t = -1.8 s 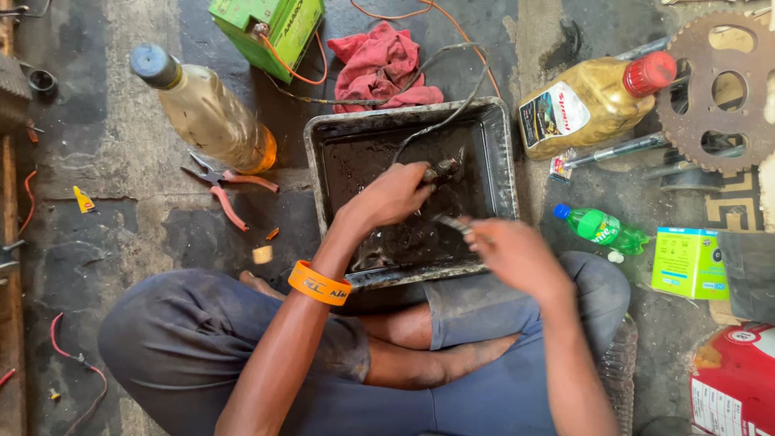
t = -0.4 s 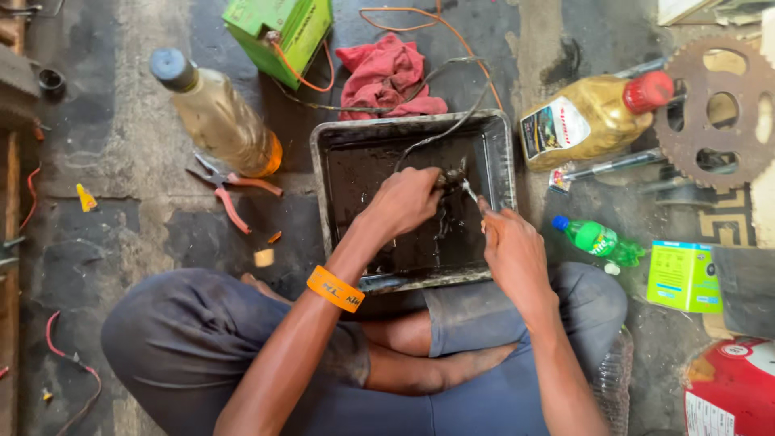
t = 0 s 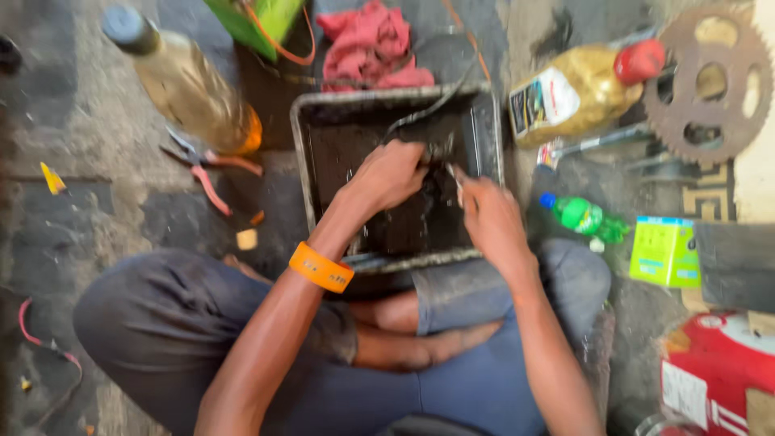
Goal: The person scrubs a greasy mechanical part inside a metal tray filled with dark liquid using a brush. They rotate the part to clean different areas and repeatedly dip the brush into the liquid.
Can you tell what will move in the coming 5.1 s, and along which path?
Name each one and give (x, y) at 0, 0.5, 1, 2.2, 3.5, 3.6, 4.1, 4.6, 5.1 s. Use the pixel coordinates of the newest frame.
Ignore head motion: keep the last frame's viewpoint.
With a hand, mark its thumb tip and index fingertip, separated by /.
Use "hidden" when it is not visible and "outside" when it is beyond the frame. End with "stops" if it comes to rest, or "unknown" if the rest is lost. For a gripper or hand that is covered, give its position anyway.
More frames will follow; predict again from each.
greasy stator coil with cable: (432, 154) (419, 173) (435, 176) (426, 158) (445, 155) (442, 157) (448, 166) (440, 162) (442, 151)
toothbrush: (458, 182) (472, 199) (452, 188) (481, 185) (463, 222) (461, 227) (472, 179) (474, 182) (464, 167)
left hand: (421, 173)/(418, 172) (414, 173)/(413, 163) (424, 177)/(420, 174) (421, 165)/(421, 146) (430, 169)/(429, 140) (414, 170)/(426, 137) (437, 179)/(439, 169) (432, 166)/(433, 149) (434, 174)/(430, 163)
right hand: (471, 198)/(469, 201) (488, 218)/(481, 221) (463, 207)/(457, 202) (487, 206)/(485, 195) (467, 229)/(465, 219) (459, 234)/(460, 223) (479, 193)/(470, 188) (485, 198)/(475, 182) (481, 195)/(477, 194)

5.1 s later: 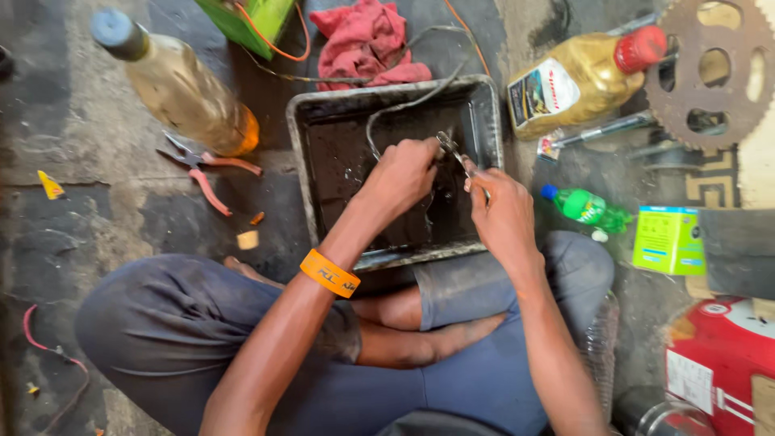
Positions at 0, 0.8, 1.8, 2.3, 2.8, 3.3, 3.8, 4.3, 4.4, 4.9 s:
greasy stator coil with cable: (441, 148) (412, 154) (421, 159) (423, 159) (432, 163) (435, 169) (427, 160) (425, 157) (430, 158) (434, 164)
toothbrush: (463, 163) (453, 211) (458, 228) (452, 183) (451, 188) (450, 193) (443, 227) (458, 180) stops
left hand: (432, 171)/(429, 160) (384, 156)/(394, 133) (412, 166)/(413, 143) (407, 158)/(420, 146) (412, 167)/(432, 145) (415, 179)/(432, 168) (425, 177)/(429, 146) (430, 164)/(423, 147) (427, 166)/(421, 146) (434, 163)/(429, 144)
right hand: (481, 192)/(477, 191) (464, 221)/(461, 217) (464, 235)/(465, 232) (461, 195)/(451, 181) (459, 193)/(447, 177) (461, 211)/(459, 211) (454, 239)/(454, 238) (471, 199)/(462, 189) (470, 192)/(463, 190) (468, 190)/(461, 169)

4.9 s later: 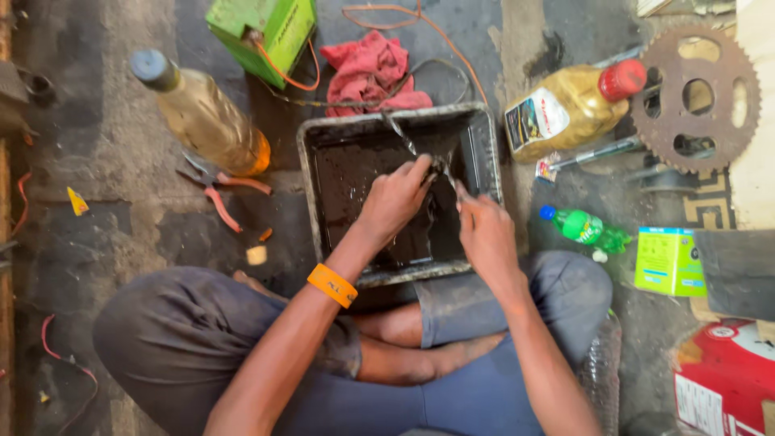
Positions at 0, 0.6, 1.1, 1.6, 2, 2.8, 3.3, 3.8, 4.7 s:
greasy stator coil with cable: (430, 172) (430, 172) (413, 176) (415, 163) (421, 173) (418, 165) (421, 165) (427, 165) (418, 168)
toothbrush: (455, 185) (456, 186) (443, 224) (458, 175) (454, 187) (448, 197) (449, 207) (445, 180) (464, 216)
left hand: (430, 171)/(424, 153) (428, 180)/(423, 163) (402, 176)/(399, 126) (413, 165)/(404, 158) (423, 172)/(417, 168) (414, 166)/(411, 156) (418, 169)/(413, 162) (420, 175)/(412, 166) (407, 176)/(405, 156)
right hand: (463, 196)/(455, 176) (464, 204)/(458, 206) (454, 235)/(456, 236) (469, 193)/(464, 175) (464, 198)/(461, 184) (449, 202)/(439, 185) (454, 205)/(437, 193) (458, 204)/(452, 178) (479, 236)/(471, 225)

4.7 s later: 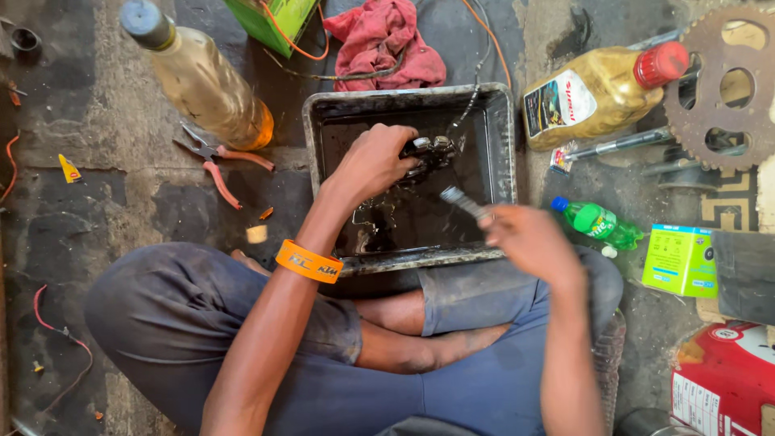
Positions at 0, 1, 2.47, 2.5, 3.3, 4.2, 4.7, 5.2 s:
greasy stator coil with cable: (427, 155) (443, 155) (443, 150) (443, 156) (446, 155) (422, 167) (424, 152) (426, 145)
toothbrush: (472, 208) (469, 169) (459, 161) (464, 168) (458, 187) (473, 208) (475, 193) (451, 170)
left hand: (415, 164)/(413, 142) (439, 162)/(428, 154) (439, 169)/(430, 157) (440, 169)/(429, 158) (444, 168)/(429, 163) (403, 178)/(405, 162) (420, 161)/(412, 156) (425, 158)/(414, 154)
right hand: (487, 230)/(479, 218) (478, 185)/(470, 168) (466, 186)/(466, 163) (466, 185)/(466, 162) (465, 206)/(463, 187) (485, 227)/(475, 209) (484, 211)/(482, 212) (462, 193)/(461, 168)

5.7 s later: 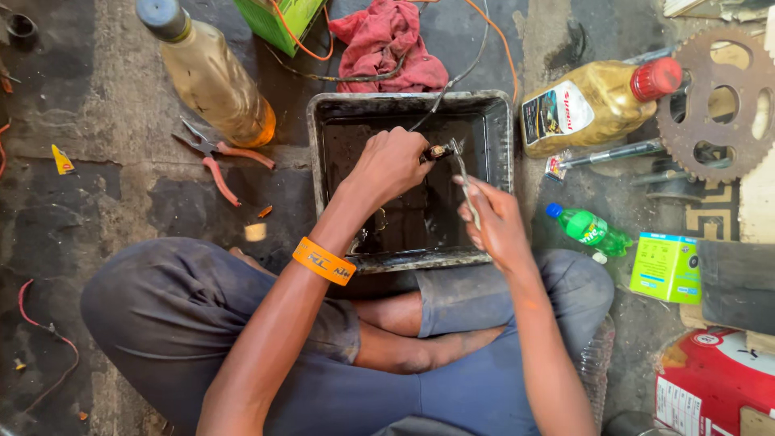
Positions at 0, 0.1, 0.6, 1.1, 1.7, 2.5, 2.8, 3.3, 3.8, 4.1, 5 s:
greasy stator coil with cable: (434, 154) (433, 151) (423, 140) (426, 153) (429, 163) (431, 158) (430, 159) (432, 148) (435, 160) (434, 157) (414, 147)
toothbrush: (466, 188) (462, 189) (469, 191) (459, 164) (467, 178) (474, 178) (475, 176) (470, 176) (461, 175) (458, 172) (463, 209)
left hand: (431, 160)/(420, 154) (430, 160)/(420, 155) (419, 148)/(410, 141) (426, 169)/(441, 157) (430, 176)/(441, 158) (425, 171)/(431, 156) (429, 171)/(432, 151) (428, 165)/(434, 149) (438, 172)/(429, 152) (437, 169)/(424, 163) (417, 156)/(407, 144)
right hand: (472, 190)/(457, 179) (465, 181)/(447, 173) (477, 197)/(457, 189) (465, 185)/(470, 166) (473, 197)/(476, 178) (479, 197)/(474, 191) (481, 191)/(470, 197) (472, 195)/(465, 207) (465, 192)/(459, 178) (461, 199)/(463, 182) (463, 222)/(460, 209)

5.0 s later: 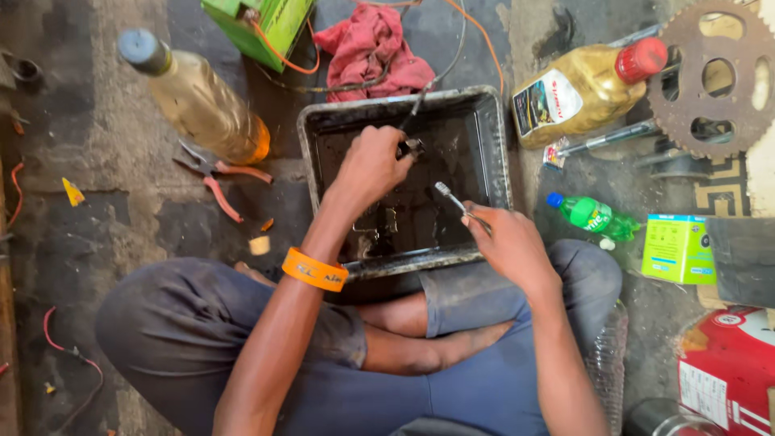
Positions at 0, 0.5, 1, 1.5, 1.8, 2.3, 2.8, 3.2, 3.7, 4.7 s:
greasy stator coil with cable: (408, 148) (411, 154) (413, 149) (423, 152) (427, 152) (427, 152) (427, 154) (419, 166) (430, 160) (440, 155)
toothbrush: (461, 206) (461, 189) (435, 172) (448, 166) (451, 164) (463, 164) (455, 166) (445, 217) (454, 169) (472, 164)
left hand: (411, 157)/(401, 146) (410, 164)/(398, 154) (408, 162)/(398, 156) (424, 165)/(414, 156) (432, 163)/(426, 154) (432, 162)/(421, 154) (431, 158)/(421, 151) (419, 179)/(407, 160) (436, 173)/(419, 163) (442, 166)/(427, 163)
right hand: (461, 219)/(459, 206) (463, 198)/(463, 189) (445, 196)/(445, 175) (451, 182)/(452, 170) (461, 184)/(459, 167) (465, 187)/(466, 180) (464, 181)/(464, 163) (454, 225)/(455, 223) (465, 194)/(465, 175) (471, 188)/(473, 172)

